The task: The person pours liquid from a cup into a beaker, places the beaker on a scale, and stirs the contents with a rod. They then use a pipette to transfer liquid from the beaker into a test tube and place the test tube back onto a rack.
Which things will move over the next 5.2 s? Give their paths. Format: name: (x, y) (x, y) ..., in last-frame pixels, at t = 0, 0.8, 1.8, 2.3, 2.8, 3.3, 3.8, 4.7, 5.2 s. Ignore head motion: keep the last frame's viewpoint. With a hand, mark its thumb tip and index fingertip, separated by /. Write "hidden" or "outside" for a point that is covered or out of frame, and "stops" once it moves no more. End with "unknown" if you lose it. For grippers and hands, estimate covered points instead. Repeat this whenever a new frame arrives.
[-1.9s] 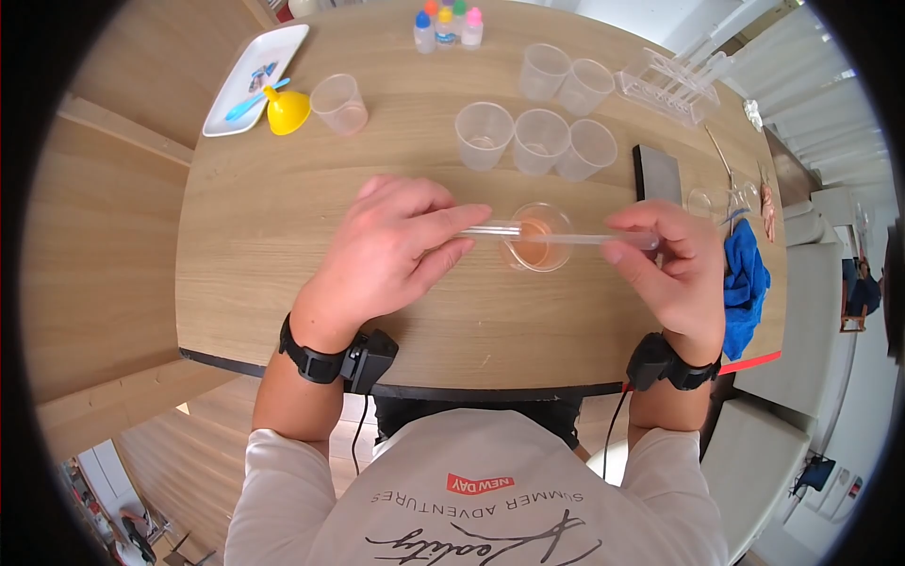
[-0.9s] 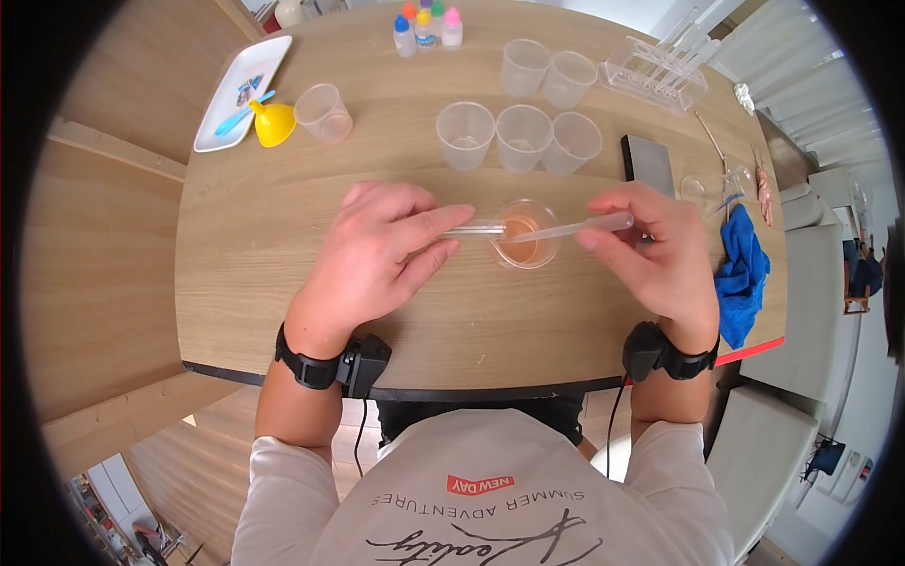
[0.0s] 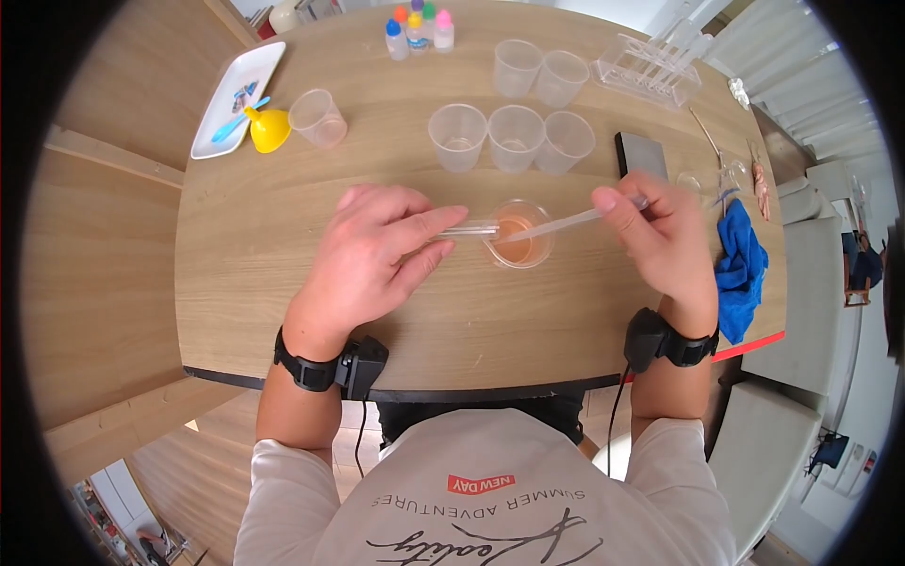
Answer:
translucent plastic pipette: (574, 219) (589, 206) (561, 235) (600, 212) (591, 208) (589, 225) (564, 227) (597, 205) (599, 221)
right hand: (593, 197)/(610, 216) (633, 173)/(639, 199) (574, 220)/(597, 227) (647, 173)/(650, 208) (644, 173)/(645, 203) (634, 195)/(643, 215) (583, 209)/(604, 221) (652, 169)/(652, 199) (646, 186)/(652, 209)

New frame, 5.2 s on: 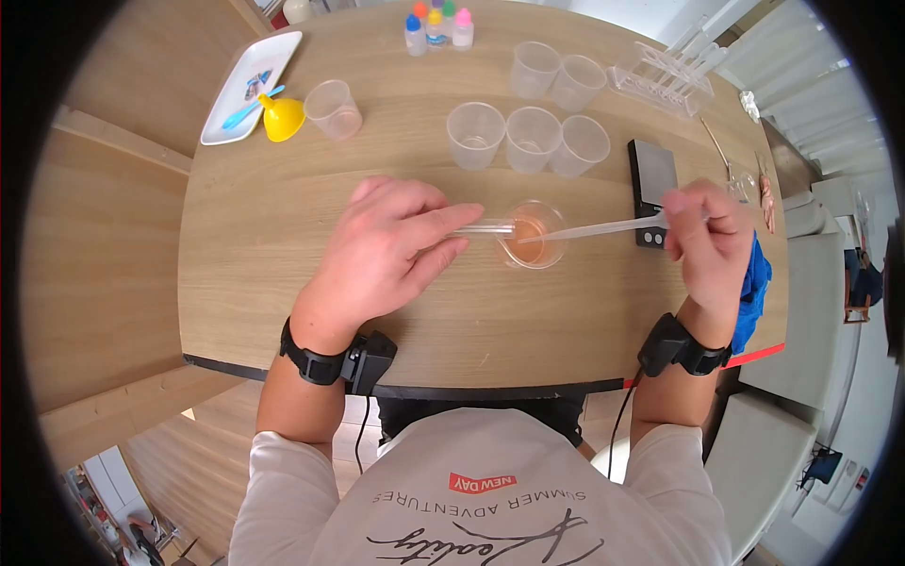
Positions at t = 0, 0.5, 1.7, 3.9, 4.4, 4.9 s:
translucent plastic pipette: (614, 226) (577, 231) (605, 213) (603, 208) (575, 229) (590, 222)
right hand: (661, 194)/(666, 217) (598, 214)/(617, 228) (652, 182)/(653, 204) (652, 174)/(650, 197) (594, 212)/(613, 227) (610, 193)/(623, 218)

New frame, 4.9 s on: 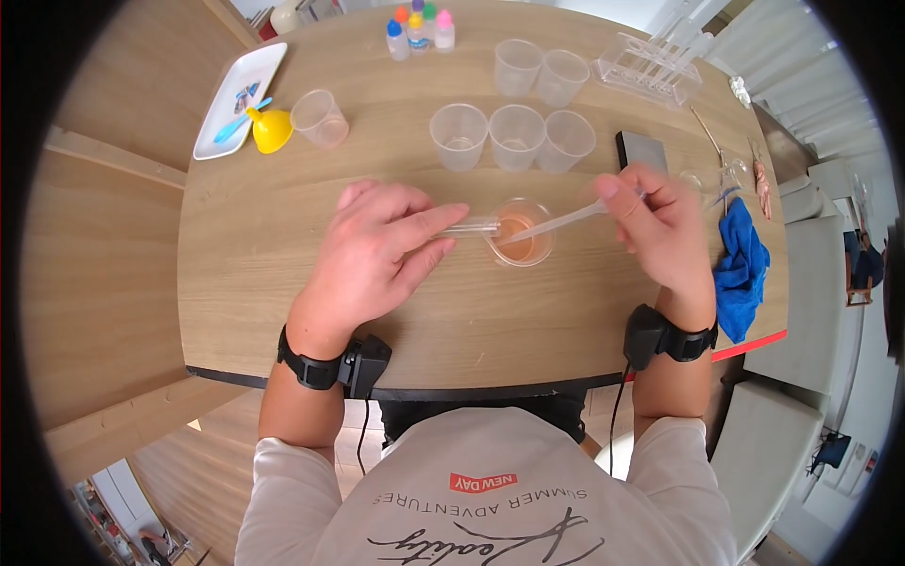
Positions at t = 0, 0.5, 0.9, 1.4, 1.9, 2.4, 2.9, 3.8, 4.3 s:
translucent plastic pipette: (575, 216) (598, 197) (609, 199) (572, 233) (563, 232) (607, 199) (596, 205) (564, 224) (607, 199)
right hand: (595, 187)/(609, 211) (651, 153)/(653, 186) (660, 163)/(659, 188) (600, 226)/(604, 213) (589, 227)/(590, 220) (665, 176)/(657, 171) (643, 185)/(641, 184) (591, 218)/(591, 218) (664, 176)/(657, 173)

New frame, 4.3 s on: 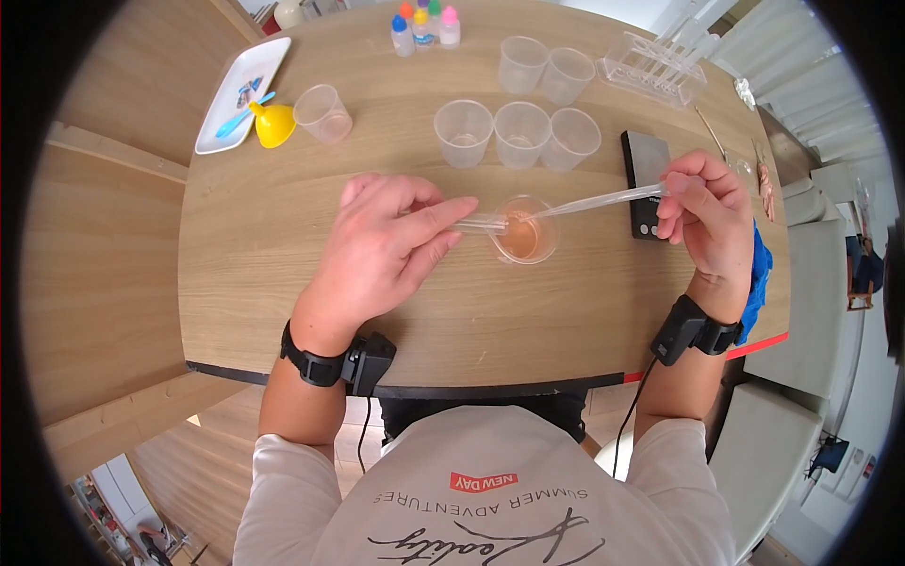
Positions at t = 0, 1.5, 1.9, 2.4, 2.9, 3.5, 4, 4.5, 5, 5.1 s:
translucent plastic pipette: (612, 198) (594, 211) (615, 201) (602, 205) (571, 222) (604, 201) (601, 199) (604, 220) (571, 222) (583, 216)
right hand: (670, 176)/(663, 173) (633, 195)/(632, 188) (677, 181)/(670, 175) (655, 191)/(651, 180) (601, 213)/(597, 210) (655, 177)/(646, 173) (653, 181)/(645, 172) (654, 199)/(652, 187) (599, 214)/(597, 211) (615, 205)/(612, 198)

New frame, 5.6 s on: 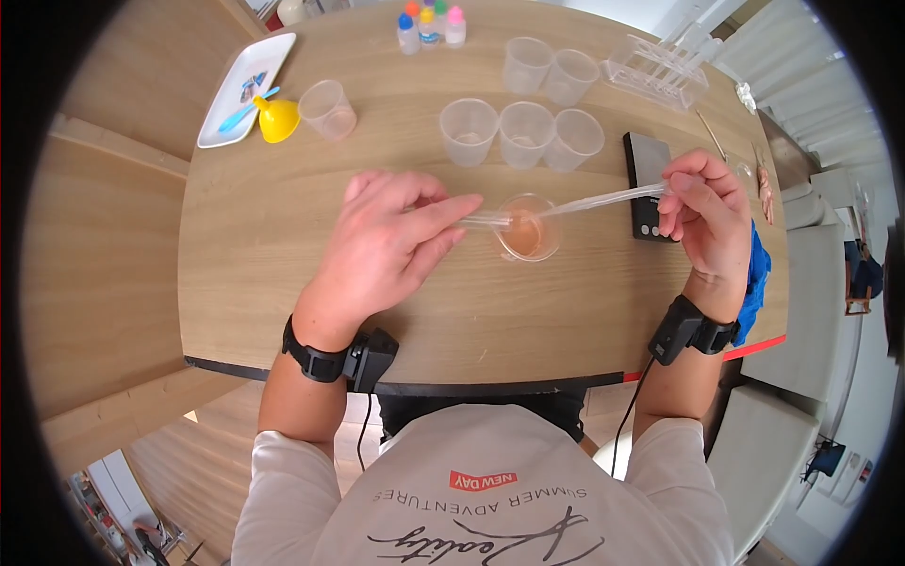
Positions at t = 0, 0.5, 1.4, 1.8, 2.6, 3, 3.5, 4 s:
translucent plastic pipette: (615, 197) (604, 201) (574, 218) (617, 199) (614, 210) (571, 219) (601, 205) (611, 199)
right hand: (677, 175)/(667, 173) (650, 186)/(647, 175) (599, 210)/(598, 207) (673, 179)/(665, 172) (661, 198)/(661, 186) (596, 214)/(599, 214) (641, 187)/(637, 180) (669, 178)/(661, 172)

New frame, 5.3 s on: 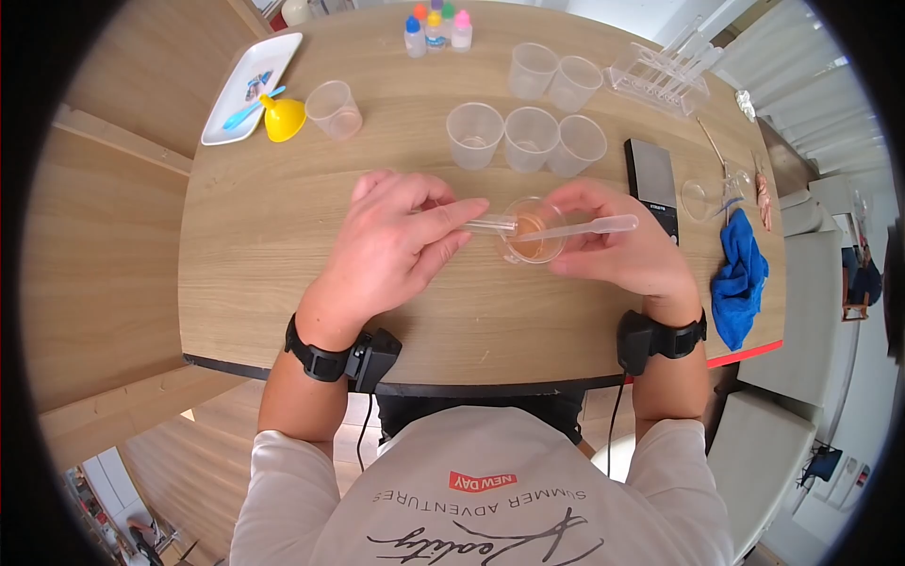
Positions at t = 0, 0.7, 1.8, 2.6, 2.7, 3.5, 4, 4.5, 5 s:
clear glass test tube: (475, 224) (456, 226) (350, 179) (449, 224) (447, 224) (447, 224) (442, 224) (445, 225) hidden
translucent plastic pipette: (574, 229) (553, 224) (554, 225) (563, 222) (559, 224) (580, 212) (594, 202) (584, 208) (561, 226)
clear beaker with orange liquid: (533, 231) (507, 229) stops
left hand: (459, 242)/(479, 207) (441, 244)/(457, 207) (317, 157)/(322, 117) (433, 241)/(448, 208) stops
right hand: (557, 270)/(548, 203) (562, 236)/(571, 199) (568, 227)/(575, 207) (578, 230)/(581, 215) (576, 229)/(577, 217) (622, 192)/(622, 187) (658, 177)/(651, 172) (634, 193)/(631, 183) (590, 218)/(595, 215)

